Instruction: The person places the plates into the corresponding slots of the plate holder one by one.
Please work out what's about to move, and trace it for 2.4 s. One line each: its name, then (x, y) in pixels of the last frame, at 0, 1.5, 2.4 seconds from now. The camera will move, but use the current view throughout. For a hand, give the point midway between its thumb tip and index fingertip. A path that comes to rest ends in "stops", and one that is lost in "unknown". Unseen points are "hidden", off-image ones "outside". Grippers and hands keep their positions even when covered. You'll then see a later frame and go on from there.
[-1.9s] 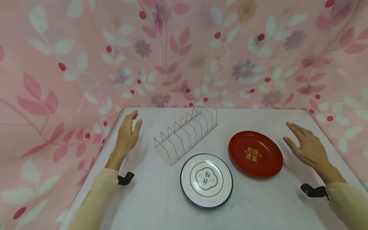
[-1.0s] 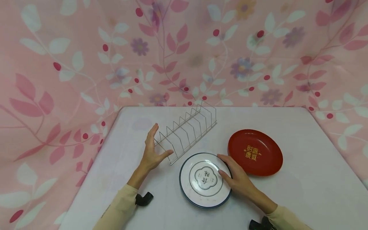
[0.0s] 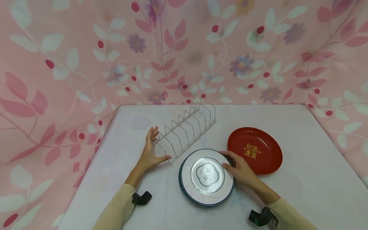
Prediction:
white plate with flower outline: (208, 176) (217, 140) (189, 114)
right hand: (220, 159) (233, 125) (197, 97)

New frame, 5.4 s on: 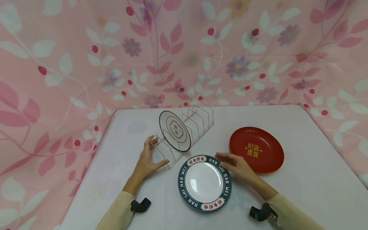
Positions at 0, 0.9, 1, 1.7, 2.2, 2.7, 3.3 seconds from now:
plate with teal lettered rim: (205, 183) (205, 183) (206, 181) (211, 175) (213, 174) (217, 158) (215, 111)
right hand: (218, 160) (217, 165) (218, 164) (222, 155) (226, 156) (234, 144) (234, 99)

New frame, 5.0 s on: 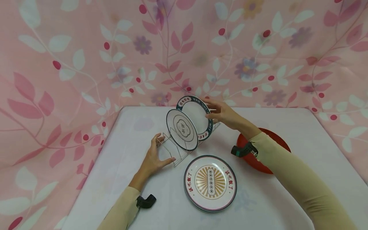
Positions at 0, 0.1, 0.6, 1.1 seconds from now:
right hand: (201, 107) (199, 111) (195, 115) (195, 116)

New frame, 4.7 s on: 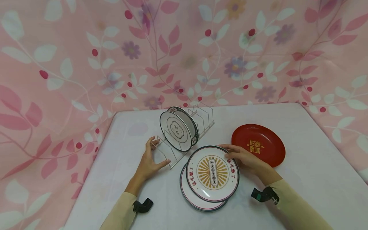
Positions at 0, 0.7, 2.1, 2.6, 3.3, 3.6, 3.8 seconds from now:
plate with orange sunburst: (213, 173) (216, 168) (225, 144) (229, 128) (222, 101) (216, 104) (212, 106)
right hand: (219, 152) (227, 152) (241, 131) (247, 115) (235, 86) (227, 90) (221, 92)

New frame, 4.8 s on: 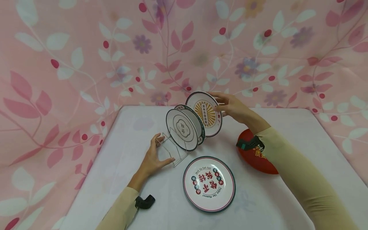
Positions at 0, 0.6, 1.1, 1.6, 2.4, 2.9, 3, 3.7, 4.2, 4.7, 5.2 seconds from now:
plate with orange sunburst: (204, 114) (200, 119) stops
plate with red characters and colored circles: (209, 183) (209, 183) (209, 183) (209, 183) (209, 183) (209, 183) (209, 183) (210, 183) (210, 183) (216, 179) (215, 178)
right hand: (209, 101) (201, 108) (199, 108) (218, 114) (227, 169) (223, 170) (223, 170) (224, 169) (225, 168) (230, 162) (228, 165)

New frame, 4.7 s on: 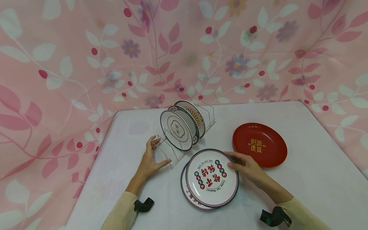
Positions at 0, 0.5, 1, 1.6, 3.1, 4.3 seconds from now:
plate with red characters and colored circles: (212, 177) (211, 176) (215, 172) (226, 146) (201, 110) (196, 113)
right hand: (225, 159) (223, 162) (229, 158) (243, 134) (206, 97) (199, 102)

